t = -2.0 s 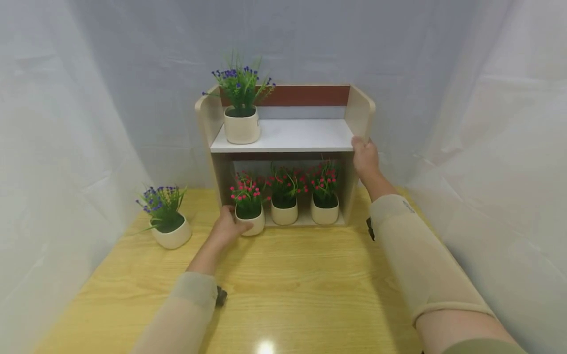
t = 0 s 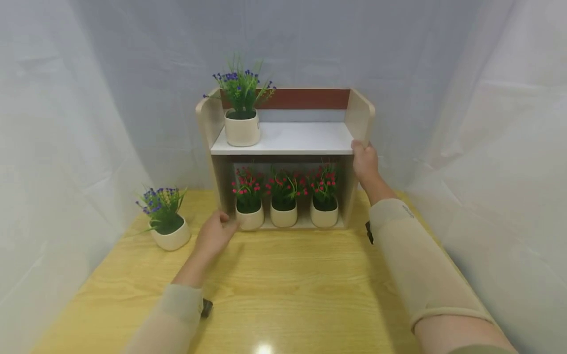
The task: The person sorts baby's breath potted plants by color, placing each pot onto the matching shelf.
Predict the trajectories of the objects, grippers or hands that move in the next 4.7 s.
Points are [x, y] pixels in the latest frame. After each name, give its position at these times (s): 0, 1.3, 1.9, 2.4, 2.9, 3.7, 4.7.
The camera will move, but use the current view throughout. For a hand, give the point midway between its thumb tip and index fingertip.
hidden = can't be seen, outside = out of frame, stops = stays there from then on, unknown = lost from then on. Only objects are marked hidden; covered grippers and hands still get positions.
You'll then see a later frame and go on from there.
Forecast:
purple-flowered plant in white pot: [167, 223] [167, 223] [167, 223] [167, 223] [173, 220] [182, 219] [209, 205]
left hand: [228, 218] [160, 255] [152, 236] [177, 230] [171, 223] [175, 220] [197, 209]

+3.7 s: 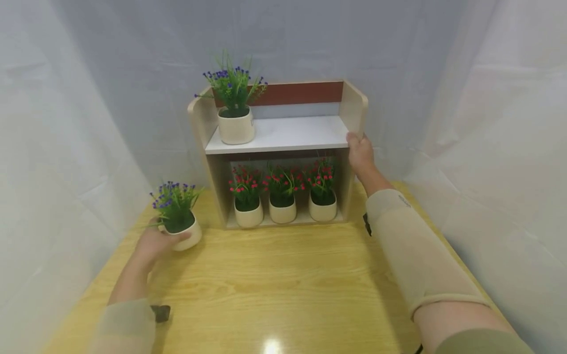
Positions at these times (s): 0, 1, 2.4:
purple-flowered plant in white pot: [180, 221] [205, 206] [277, 178]
left hand: [173, 223] [194, 211] [266, 180]

